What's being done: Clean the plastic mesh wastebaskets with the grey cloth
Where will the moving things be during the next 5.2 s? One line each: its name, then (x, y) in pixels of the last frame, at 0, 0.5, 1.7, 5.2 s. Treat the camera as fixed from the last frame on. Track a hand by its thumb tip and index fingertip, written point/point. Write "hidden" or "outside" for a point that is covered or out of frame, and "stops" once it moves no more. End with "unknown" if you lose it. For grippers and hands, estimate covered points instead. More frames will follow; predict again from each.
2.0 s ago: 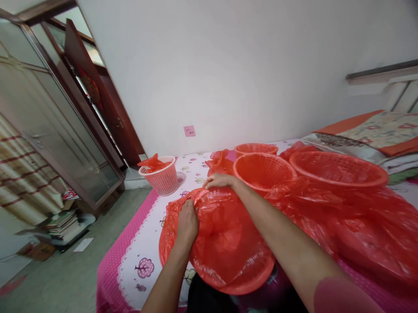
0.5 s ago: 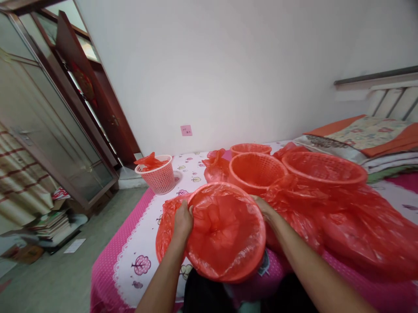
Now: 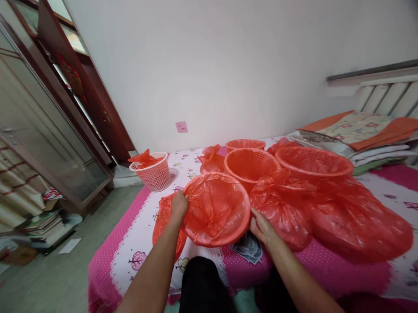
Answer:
red plastic liner bag: (215, 209) (215, 202) (214, 200) (207, 217)
left hand: (187, 196)/(186, 195) (191, 192)/(187, 190) (185, 209)/(193, 214) (225, 218)/(227, 208)
right hand: (246, 206)/(242, 206) (246, 213)/(249, 214) (222, 199)/(224, 199) (240, 207)/(240, 184)

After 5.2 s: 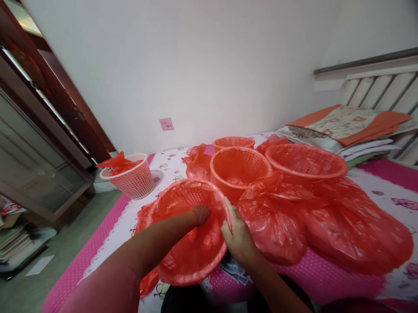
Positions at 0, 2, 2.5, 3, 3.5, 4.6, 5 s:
pink mesh wastebasket: (188, 233) (187, 232) (191, 226) (189, 223) (193, 212) (193, 220) (195, 221)
red plastic liner bag: (189, 235) (188, 233) (191, 228) (189, 225) (193, 211) (192, 224) (193, 225)
right hand: (226, 223)/(226, 194) (223, 220)/(221, 192) (226, 211)/(224, 188) (222, 207)/(222, 188) (238, 221)/(237, 208) (194, 247)/(187, 237) (195, 248)/(188, 239)

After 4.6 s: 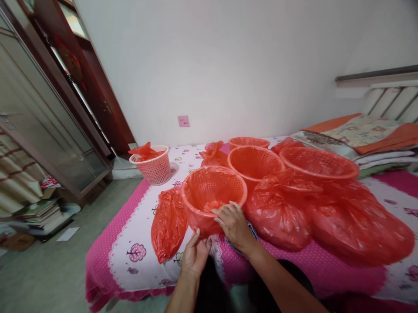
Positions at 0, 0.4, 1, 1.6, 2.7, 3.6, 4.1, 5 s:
pink mesh wastebasket: (214, 200) (214, 201) (215, 196) (205, 202) (198, 211) (199, 210) (195, 213) (193, 220)
red plastic liner bag: (212, 203) (213, 205) (215, 194) (205, 202) (198, 212) (198, 212) (196, 215) (193, 220)
left hand: (201, 230)/(200, 227) (202, 237)/(201, 237) (215, 222)/(219, 205) (219, 218)/(213, 220) (204, 207)/(195, 221) (203, 205)/(196, 218) (199, 218)/(191, 232) (193, 256)/(199, 259)
right hand: (216, 218)/(210, 211) (217, 219)/(211, 212) (223, 215)/(215, 209) (250, 224)/(243, 228) (220, 219)/(214, 219) (209, 242)/(210, 245) (220, 224)/(219, 225) (220, 225)/(223, 225)

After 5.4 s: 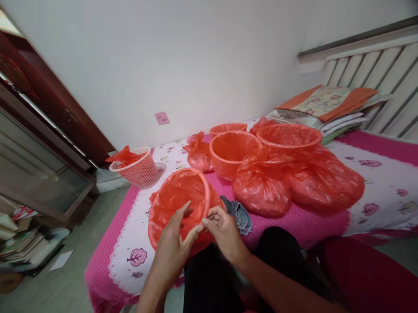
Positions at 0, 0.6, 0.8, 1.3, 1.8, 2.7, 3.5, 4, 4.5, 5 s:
pink mesh wastebasket: (183, 211) (188, 208) (190, 207) (188, 207) (188, 208) (186, 217) (185, 219) (185, 219) (181, 226) (181, 224)
red plastic liner bag: (183, 211) (183, 205) (186, 206) (185, 207) (188, 207) (187, 217) (186, 219) (185, 219) (179, 226) (180, 225)
left hand: (199, 224)/(190, 203) (193, 201)/(190, 205) (195, 202)/(194, 207) (195, 200)/(193, 206) (193, 205)/(192, 210) (184, 243)/(190, 237) (188, 247)/(192, 250) (196, 254)/(201, 257) (199, 231)/(189, 219) (186, 219)/(188, 230)
right hand: (201, 220)/(207, 219) (218, 208)/(219, 213) (204, 227)/(206, 228) (215, 222)/(217, 224) (218, 211)/(221, 213) (232, 196)/(228, 201) (222, 205)/(221, 203) (206, 224)/(213, 222) (184, 262)/(186, 256) (214, 221)/(216, 225)

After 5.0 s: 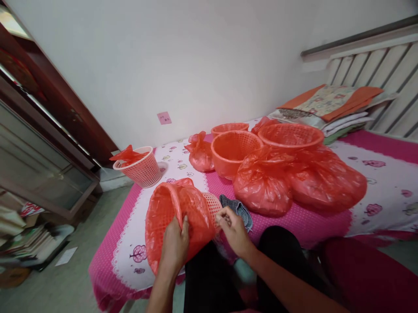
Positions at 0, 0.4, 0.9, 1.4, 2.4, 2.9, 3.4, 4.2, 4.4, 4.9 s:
pink mesh wastebasket: (182, 221) (185, 221) (185, 221) (187, 224) (183, 224) (184, 226) (187, 227) (188, 229) (189, 228) (191, 223)
red plastic liner bag: (181, 222) (184, 222) (185, 221) (187, 225) (178, 226) (181, 230) (185, 230) (185, 229) (186, 228) (183, 225)
left hand: (187, 216)/(188, 227) (195, 221)/(197, 234) (195, 227)/(198, 232) (197, 239)/(201, 236) (196, 226)/(196, 242) (195, 230)/(197, 237) (199, 245)/(203, 236) (211, 255)/(217, 240) (217, 259)/(218, 241) (199, 229)/(194, 234)
right hand: (214, 218)/(216, 222) (213, 218)/(212, 219) (218, 214)/(216, 218) (226, 205)/(225, 207) (199, 268)/(193, 262) (207, 236)/(210, 238) (211, 225)/(214, 226) (204, 243)/(205, 239) (207, 241)/(211, 242) (201, 273)/(192, 267)

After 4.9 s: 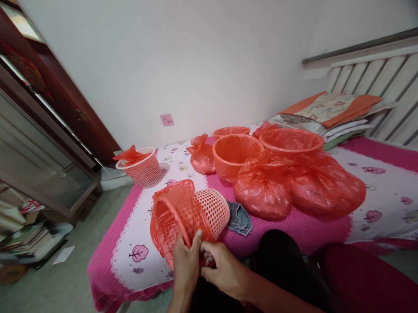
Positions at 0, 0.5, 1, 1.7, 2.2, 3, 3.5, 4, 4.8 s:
red plastic liner bag: (184, 223) (187, 226) (191, 226) (194, 228) (192, 228) (190, 228) (191, 223) (192, 226) (194, 235)
left hand: (200, 227)/(195, 232) (191, 231)/(193, 237) (194, 230)/(196, 237) (199, 241)/(201, 241) (195, 238)/(197, 245) (190, 238)/(191, 243) (212, 256)/(217, 241) (198, 232)/(198, 236) (197, 232)/(197, 234)
right hand: (202, 270)/(192, 264) (208, 235)/(212, 237) (211, 226)/(213, 227) (218, 211)/(220, 218) (218, 222)/(220, 225) (223, 227)/(223, 225) (205, 242)/(206, 239) (199, 265)/(199, 264) (218, 225)/(223, 232)

